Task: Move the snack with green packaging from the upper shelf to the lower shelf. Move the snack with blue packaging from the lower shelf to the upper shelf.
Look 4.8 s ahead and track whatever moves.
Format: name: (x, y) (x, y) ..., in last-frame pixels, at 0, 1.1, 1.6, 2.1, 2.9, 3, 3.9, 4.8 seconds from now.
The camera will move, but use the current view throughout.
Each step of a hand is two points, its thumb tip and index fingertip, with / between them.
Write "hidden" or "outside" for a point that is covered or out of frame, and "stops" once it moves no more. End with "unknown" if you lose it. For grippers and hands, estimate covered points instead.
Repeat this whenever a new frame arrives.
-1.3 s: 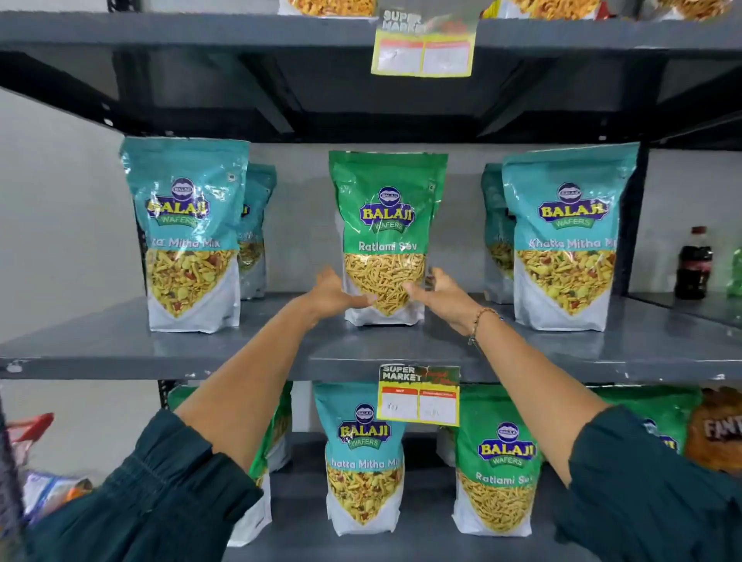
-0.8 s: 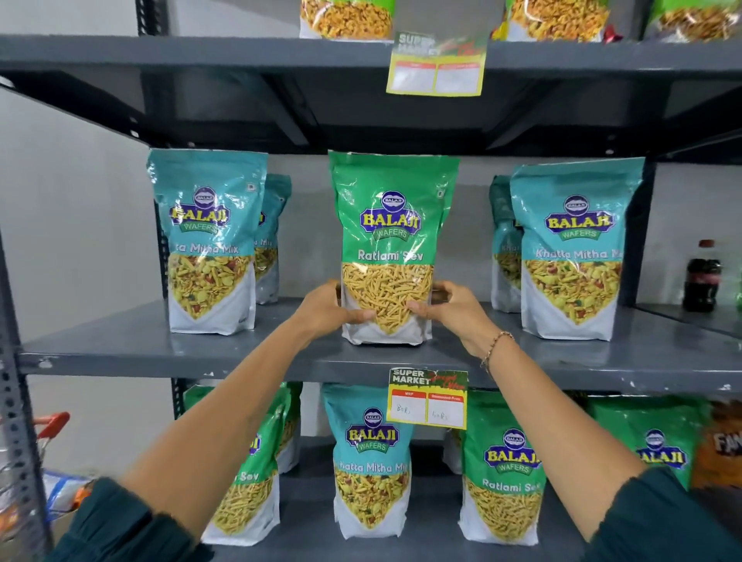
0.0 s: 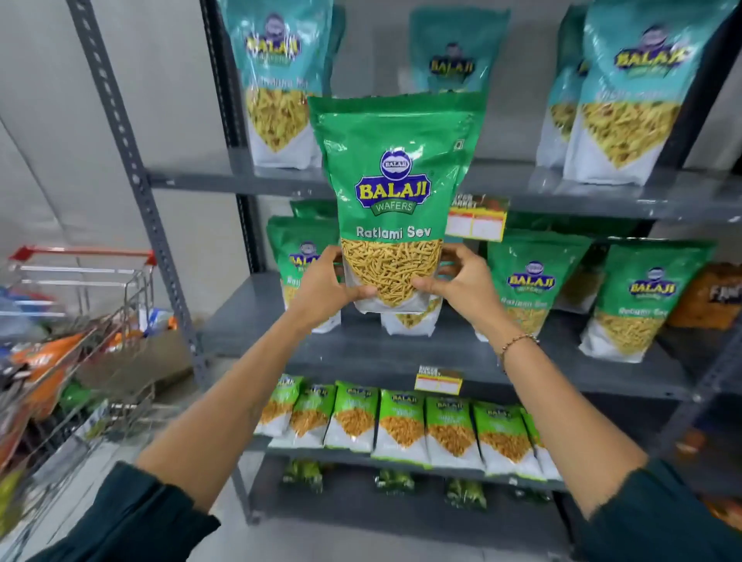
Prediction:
green Balaji Ratlami Sev bag: (394, 203) (354, 283) stops
blue Balaji Khatta Mitha Mix bag: (412, 315) (412, 315) (412, 315) (414, 273) (460, 307) (466, 312) (472, 73) (460, 88)
left hand: (381, 291)/(351, 257) (347, 333)/(324, 312) (409, 339)/(392, 344) (404, 319)/(385, 306) (440, 351)/(428, 323) (443, 360)/(433, 329) (441, 168)/(422, 145) (444, 145)/(429, 136)
right hand: (410, 280)/(431, 251) (367, 330)/(379, 311) (426, 321)/(442, 321) (417, 316)/(425, 301) (455, 353)/(479, 343) (460, 363)/(484, 351) (475, 161)/(490, 139) (463, 142)/(473, 129)

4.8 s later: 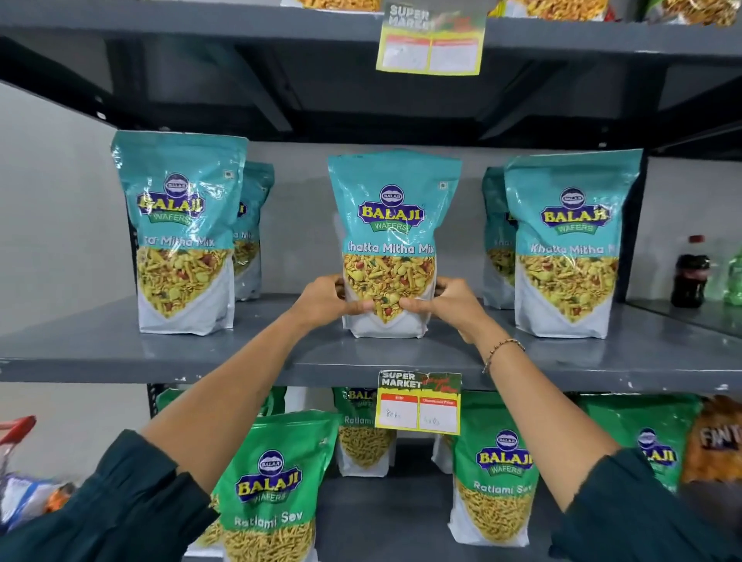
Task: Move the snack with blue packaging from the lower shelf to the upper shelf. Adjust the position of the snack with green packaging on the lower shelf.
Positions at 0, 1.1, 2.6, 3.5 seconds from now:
green Balaji Ratlami Sev bag: (270, 496) (270, 496) (305, 478) (366, 453)
blue Balaji Khatta Mitha Mix bag: (391, 243) (389, 243) (388, 299) (388, 299)
left hand: (376, 307)/(361, 293) (346, 275)/(336, 276) outside/(261, 546) (358, 529)/(332, 500)
right hand: (397, 305)/(408, 288) (421, 288)/(428, 284) outside/(333, 525) (385, 526)/(391, 496)

